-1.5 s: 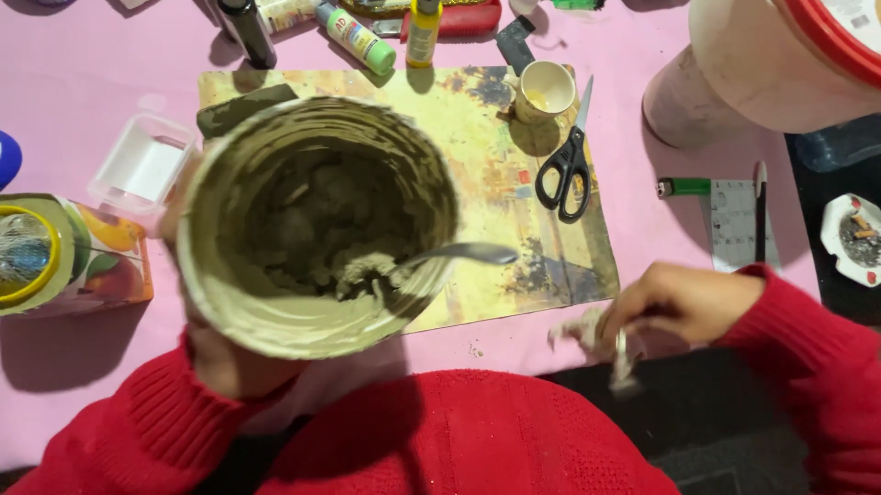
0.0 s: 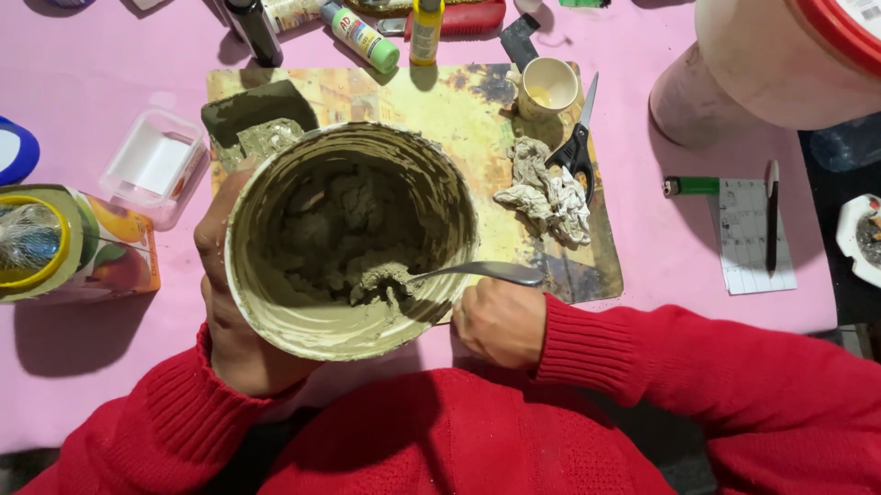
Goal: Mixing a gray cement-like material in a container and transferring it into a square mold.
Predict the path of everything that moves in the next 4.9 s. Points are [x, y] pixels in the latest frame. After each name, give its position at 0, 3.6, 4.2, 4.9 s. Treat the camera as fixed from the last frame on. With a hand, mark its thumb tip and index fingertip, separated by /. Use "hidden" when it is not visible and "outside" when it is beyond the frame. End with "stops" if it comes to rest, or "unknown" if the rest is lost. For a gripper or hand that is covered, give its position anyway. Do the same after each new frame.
white plastic mixing tub: [350, 242] [423, 217] stops
metal spoon: [454, 269] [479, 242] [473, 247] [492, 242]
clear plastic water bottle: hidden [677, 172] [563, 158] [548, 137]
left hand: [367, 282]/[264, 190] [414, 254]/[367, 151] [412, 269]/[367, 155] [413, 281]/[367, 156]
right hand: [468, 320]/[483, 309] [691, 233]/[791, 122] [587, 253]/[610, 111] [590, 227]/[579, 101]

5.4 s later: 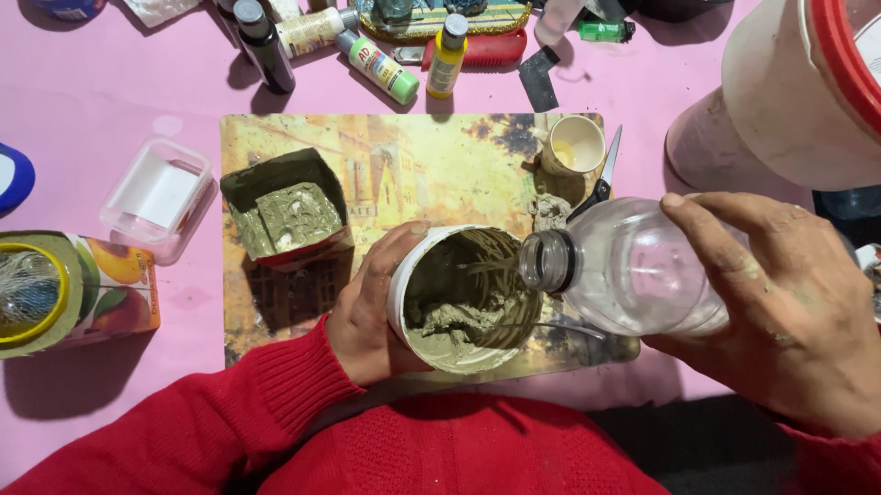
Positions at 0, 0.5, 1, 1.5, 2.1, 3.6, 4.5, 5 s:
white plastic mixing tub: [465, 298] [461, 288] [459, 284] [460, 290] [480, 302] [491, 304] stops
metal spoon: [545, 325] [525, 312] [514, 304] [524, 313] [520, 347] [513, 300] [519, 320] [508, 287]
clear plastic water bottle: [644, 268] [779, 171] [675, 28] [655, 35] [618, 80] stops
left hand: [454, 350]/[414, 236] [417, 297]/[414, 217] [374, 242]/[421, 217] [436, 317]/[395, 218] [461, 346]/[440, 241] [474, 355]/[458, 244] [481, 370]/[469, 260] [480, 360]/[465, 253]
right hand: [647, 319]/[675, 201] [741, 206]/[855, 99] [632, 65]/outside [625, 54]/[752, 6] [545, 366]/[551, 319] [550, 318]/[562, 332] [548, 330]/[601, 356] [542, 276]/[577, 301]

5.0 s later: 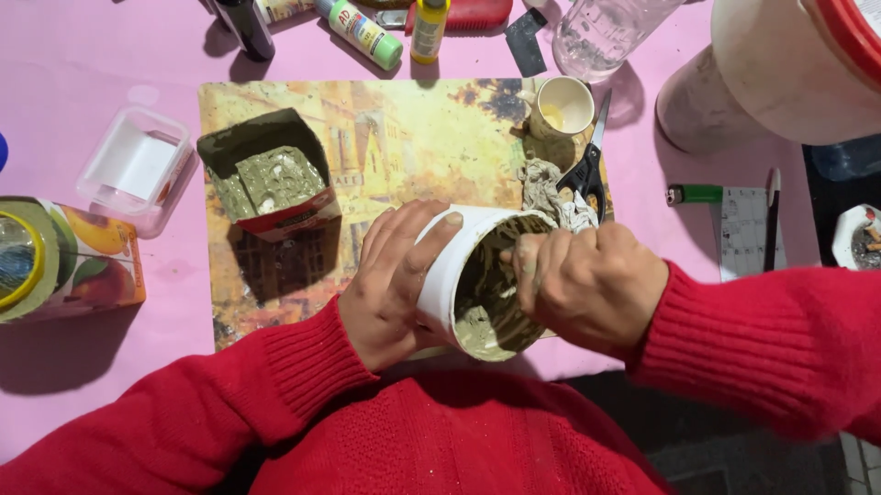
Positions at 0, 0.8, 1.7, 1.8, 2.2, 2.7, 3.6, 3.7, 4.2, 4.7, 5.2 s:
white plastic mixing tub: [482, 281] [482, 281] [485, 281] [485, 282] [490, 280] [494, 279] [493, 281] [495, 282] [492, 272] [493, 276] [500, 282]
metal spoon: [501, 261] [482, 301] [487, 284] [487, 297] [525, 246] [525, 286] [496, 277] [499, 281] [492, 293] [497, 306] [519, 315]
right hand: [535, 248]/[572, 272] [490, 298]/[514, 332] [518, 292]/[540, 278] [527, 312]/[541, 296] [562, 248]/[609, 278] [568, 323]/[569, 315] [535, 291]/[554, 278] [534, 293]/[559, 290] [546, 313]/[566, 308] [562, 321]/[570, 312] [589, 330]/[595, 307]

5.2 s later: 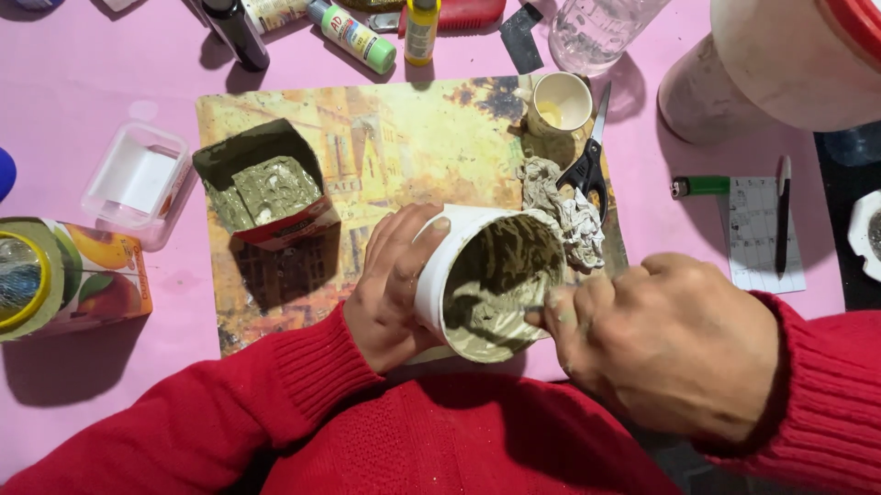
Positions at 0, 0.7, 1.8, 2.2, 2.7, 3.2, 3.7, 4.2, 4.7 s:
white plastic mixing tub: [490, 281] [489, 277] [496, 283] [497, 284] [494, 274] [479, 261] [484, 260] [478, 269] [470, 265]
metal spoon: [512, 313] [528, 285] [534, 322] [557, 284] [561, 312] [574, 275] [561, 310] [530, 302] [514, 335]
left hand: [474, 331]/[440, 223] [477, 337]/[469, 216] [481, 350]/[476, 238] [484, 347]/[473, 231] [488, 339]/[472, 226] [487, 308]/[471, 226] [484, 304]/[476, 228] [464, 296]/[446, 230] [452, 275]/[424, 220]
right hand: [583, 327]/[588, 303] [563, 290]/[582, 288] [603, 348]/[615, 335] [610, 305]/[629, 298] [589, 320]/[649, 359] [632, 313]/[649, 294] [591, 323]/[638, 358] [565, 340]/[588, 315] [609, 382]/[576, 322]

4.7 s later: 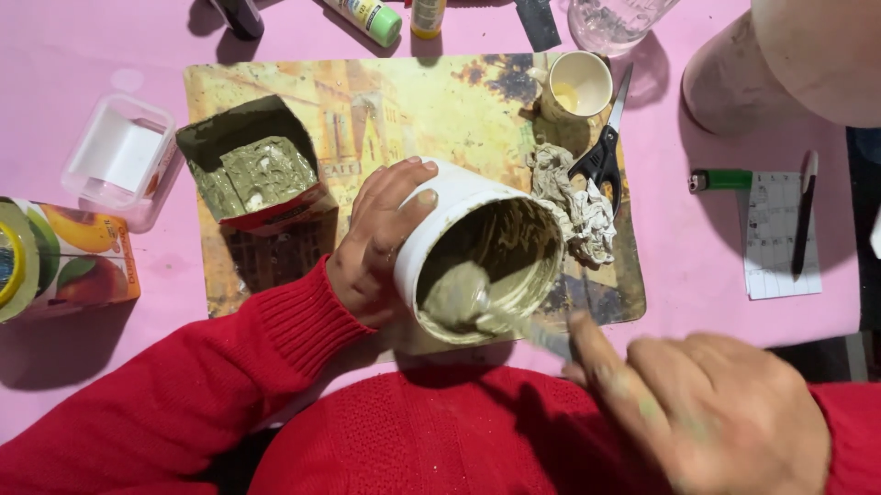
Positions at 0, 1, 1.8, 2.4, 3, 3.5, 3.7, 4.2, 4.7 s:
white plastic mixing tub: [476, 252] [473, 253] [475, 244] [484, 242] [489, 249] [496, 246] stops
metal spoon: [520, 326] [500, 317] [488, 259] [494, 239] [488, 242] [509, 224] [516, 224] [520, 273] [526, 230]
left hand: [457, 261]/[428, 202] [454, 260]/[421, 188] [445, 246]/[416, 185] [474, 281]/[426, 194] [468, 272]/[438, 200] [476, 297]/[460, 184] [483, 297]/[463, 181] [486, 300]/[474, 202] [487, 304]/[466, 194]
right hand: [619, 379]/[587, 316] [608, 368]/[563, 305] [561, 300]/[560, 275] [539, 274]/[573, 273] [506, 260]/[553, 250] [528, 228]/[580, 217] [544, 234]/[591, 257] [531, 270]/[561, 296] [551, 251]/[600, 229]

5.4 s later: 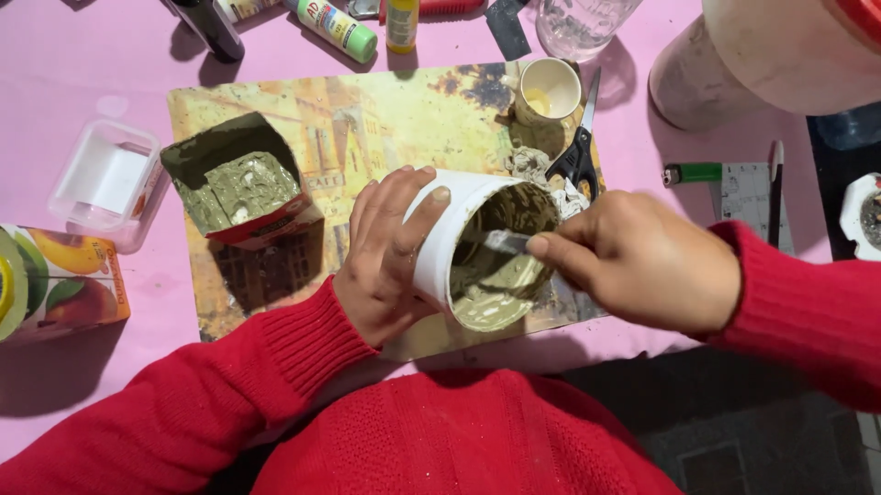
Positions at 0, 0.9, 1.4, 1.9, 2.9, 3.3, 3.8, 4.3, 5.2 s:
white plastic mixing tub: [482, 250] [477, 252] [477, 254] [476, 252] [479, 251] [479, 249] [470, 296] [458, 255] [455, 258]
metal spoon: [501, 241] [496, 242] [501, 282] [498, 241] [527, 254] [478, 265] [525, 267] [503, 253] [501, 237]
left hand: [471, 303]/[442, 198] [475, 307]/[439, 204] [475, 307]/[442, 210] [474, 306]/[444, 206] [479, 308]/[450, 205] [483, 307]/[440, 210] [415, 350]/[443, 219] [456, 304]/[400, 203] [430, 304]/[429, 196]
right hand: [535, 248]/[575, 286] [523, 251]/[554, 269] [538, 290]/[546, 277] [521, 258]/[556, 261] [583, 285]/[586, 277] [499, 266]/[543, 303] [543, 279]/[584, 296] [530, 271]/[558, 271] [537, 225]/[578, 260]

